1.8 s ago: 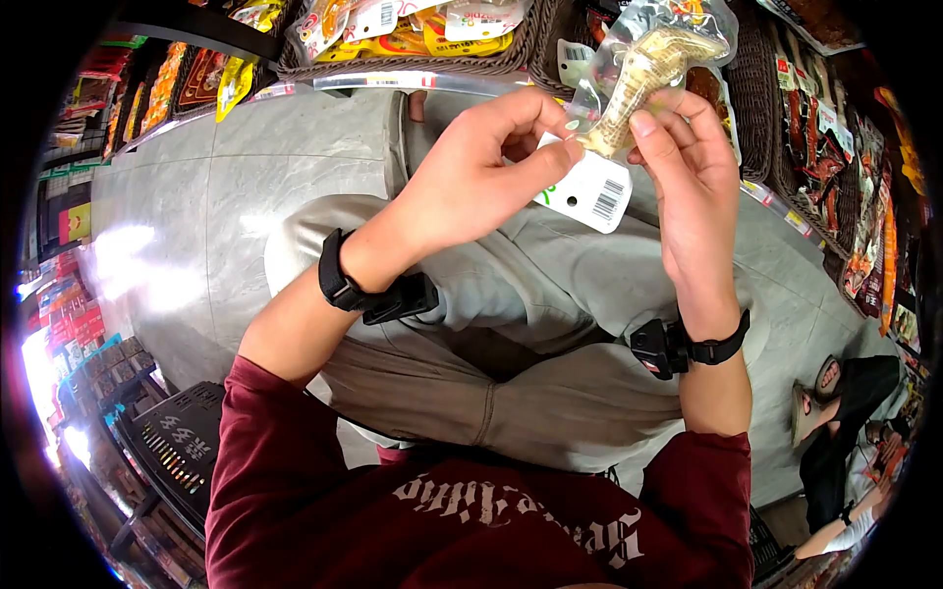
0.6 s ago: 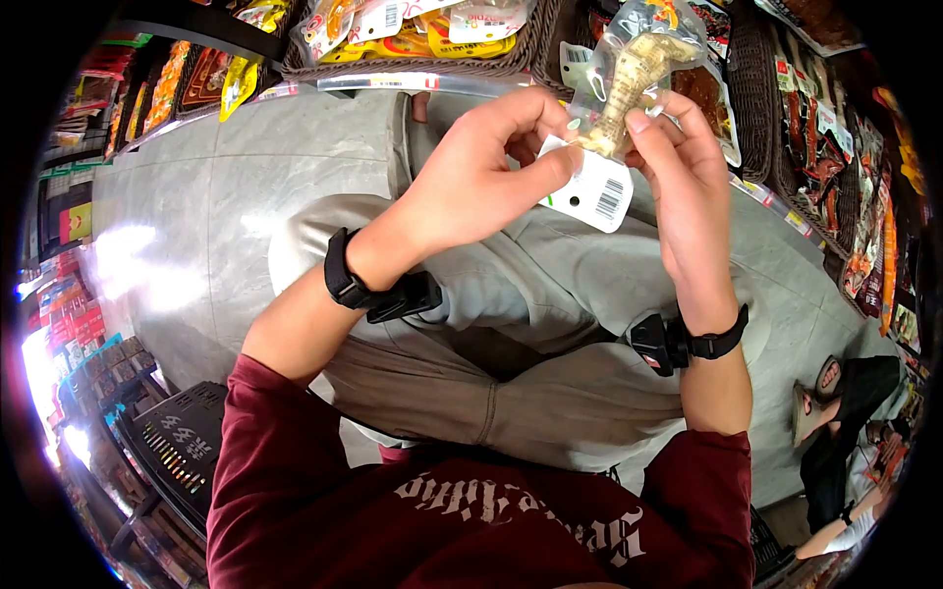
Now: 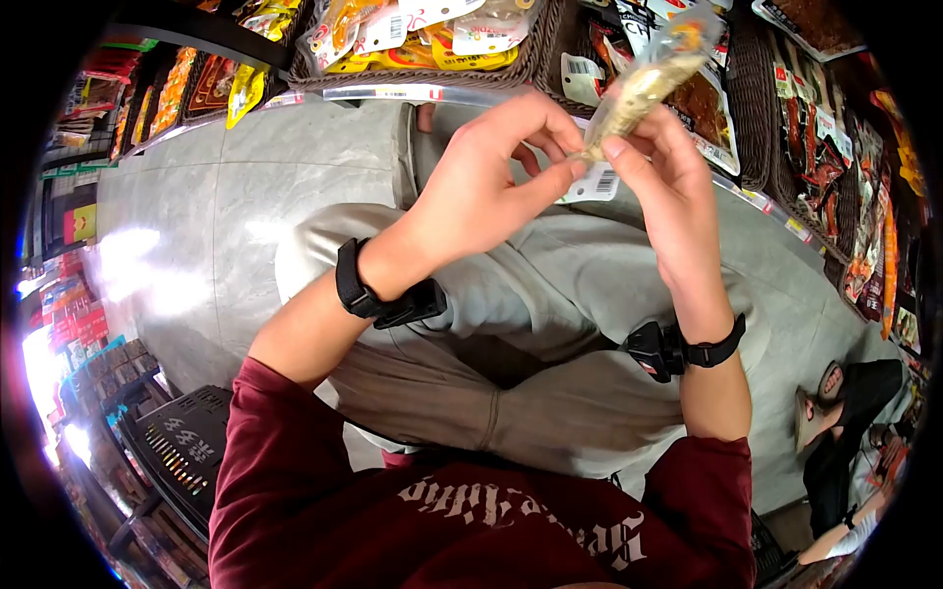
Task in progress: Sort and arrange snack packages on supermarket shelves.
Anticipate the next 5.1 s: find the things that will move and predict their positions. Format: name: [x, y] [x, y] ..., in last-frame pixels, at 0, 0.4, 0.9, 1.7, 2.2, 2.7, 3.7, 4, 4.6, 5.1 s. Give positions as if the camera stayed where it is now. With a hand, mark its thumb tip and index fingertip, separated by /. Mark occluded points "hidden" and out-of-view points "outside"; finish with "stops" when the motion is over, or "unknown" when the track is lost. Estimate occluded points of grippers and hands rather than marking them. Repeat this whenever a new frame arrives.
pale chicken foot snack packet: [634, 103] [598, 110] [640, 105] [810, 86] [812, 97] stops
orange chicken foot snack packet: hidden hidden outside outside outside outside outside outside [582, 104] [569, 73]
left hand: [575, 174]/[565, 151] [578, 200]/[599, 159] [584, 206]/[624, 139] [666, 207]/[693, 167] [426, 7]/outside [353, 18]/[361, 6] [459, 39]/outside [430, 4]/outside [532, 84]/[533, 94] [557, 122]/[531, 131]
right hand: [606, 146]/[613, 109] [620, 142]/[588, 119] [659, 123]/[630, 117] [824, 96]/[834, 93] [821, 150]/[821, 140] [813, 126]/[808, 126] [789, 113]/[786, 99] [701, 107]/[703, 93] [601, 146]/[611, 133] [586, 153]/[601, 118]

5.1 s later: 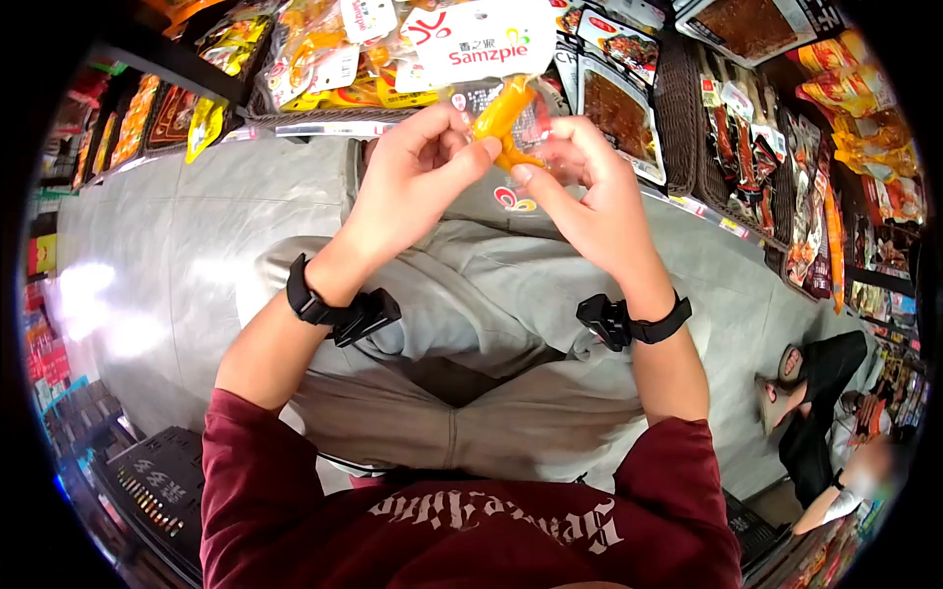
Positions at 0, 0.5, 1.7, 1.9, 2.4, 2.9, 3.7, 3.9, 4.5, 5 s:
orange chicken foot snack packet: [501, 106] [499, 85] [523, 115] [585, 116] [748, 144] [742, 147] [733, 152] stops
orange chicken foot snack packet: [362, 15] [362, 15] [362, 15] [362, 15] [362, 15] [362, 15] [350, 30] [354, 18] [418, 32] [567, 103]
left hand: [490, 150]/[468, 160] [470, 125]/[469, 137] [542, 156]/[540, 135] [622, 130]/[601, 109] [747, 163]/[737, 127] [483, 43]/[488, 26] [289, 94]/[276, 56] [308, 73]/[296, 44] [392, 57]/[388, 14] [476, 148]/[527, 123]
right hand: [518, 176]/[531, 144] [541, 157]/[549, 135] [564, 133]/[552, 135] [635, 125]/[618, 118] [777, 182]/[768, 159] [744, 144]/[745, 135] [638, 121]/[645, 118] [649, 121]/[655, 116] [641, 125]/[638, 113] [564, 131]/[557, 120]

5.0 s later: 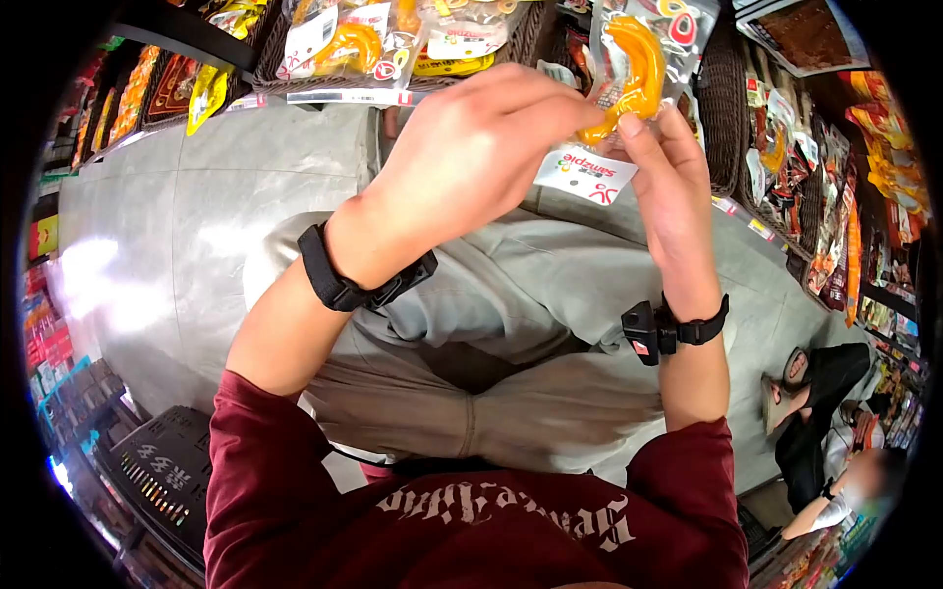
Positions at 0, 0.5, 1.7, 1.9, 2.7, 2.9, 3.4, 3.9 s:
orange chicken foot snack packet: [626, 91] [594, 109] [585, 133] [580, 157] [591, 112] [600, 107] [811, 177] hidden
left hand: [529, 132]/[593, 112] [558, 136]/[573, 115] [587, 133]/[575, 149] [591, 144]/[583, 166] [578, 151]/[573, 141] [569, 128]/[560, 94] [796, 198]/[786, 168] outside
right hand: [623, 122]/[613, 108] [612, 125]/[596, 126] [641, 128]/[633, 95] [643, 132]/[625, 113] [635, 118]/[618, 107] [615, 129]/[613, 125] [825, 204]/[810, 171] [768, 143]/[759, 133]

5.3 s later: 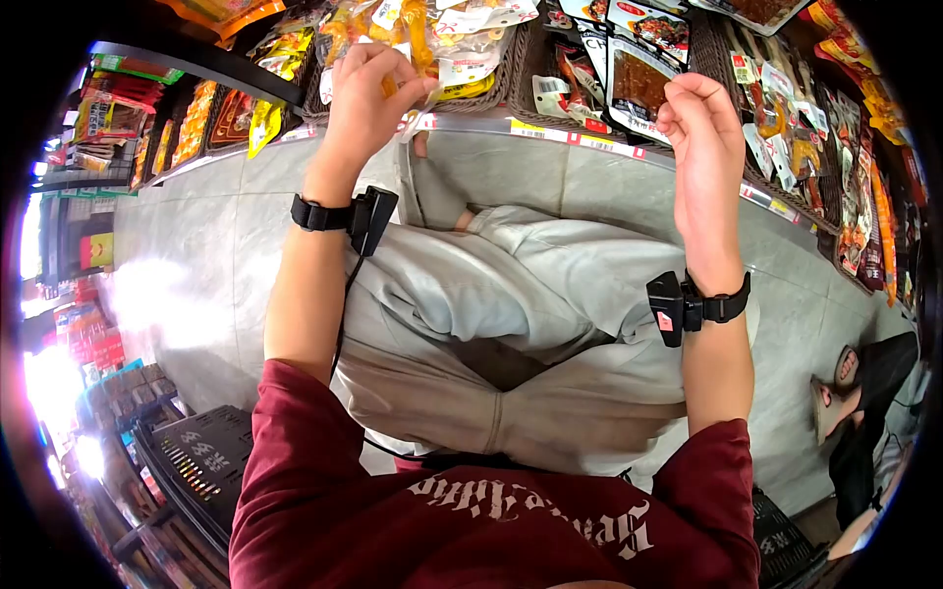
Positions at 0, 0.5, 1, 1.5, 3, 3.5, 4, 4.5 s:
orange chicken foot snack packet: [386, 74] [445, 85] [485, 93] [545, 99] [507, 102] [520, 104] [542, 108] [744, 113]
left hand: [427, 86]/[408, 81] [455, 86]/[435, 82] [457, 64]/[460, 70] [534, 129]/[542, 113] [517, 107]/[525, 107] [526, 110]/[536, 116] [532, 130]/[537, 122] [729, 115]/[705, 87]
right hand: [672, 93]/[666, 84] [537, 163]/[550, 105] [528, 158]/[530, 122] [564, 130]/[555, 124] [545, 148]/[541, 140] [546, 148]/[558, 159] [550, 138]/[561, 114] [744, 98]/[739, 91]

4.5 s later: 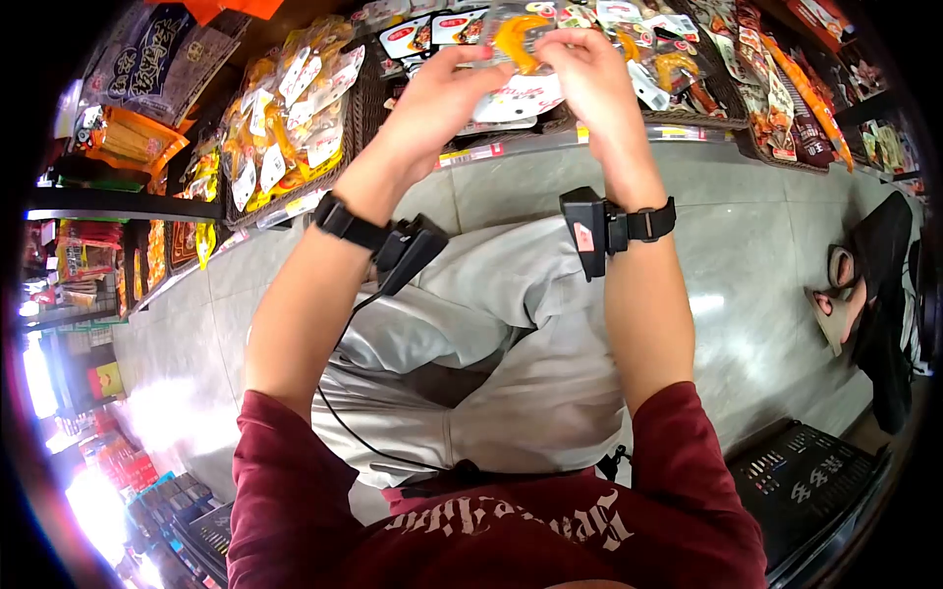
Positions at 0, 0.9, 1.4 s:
left hand: [509, 71]/[497, 59] [263, 160]/[252, 156] [265, 191]/[230, 171]
right hand: [535, 45]/[541, 41] [566, 31]/[553, 29] [479, 76]/[475, 77]

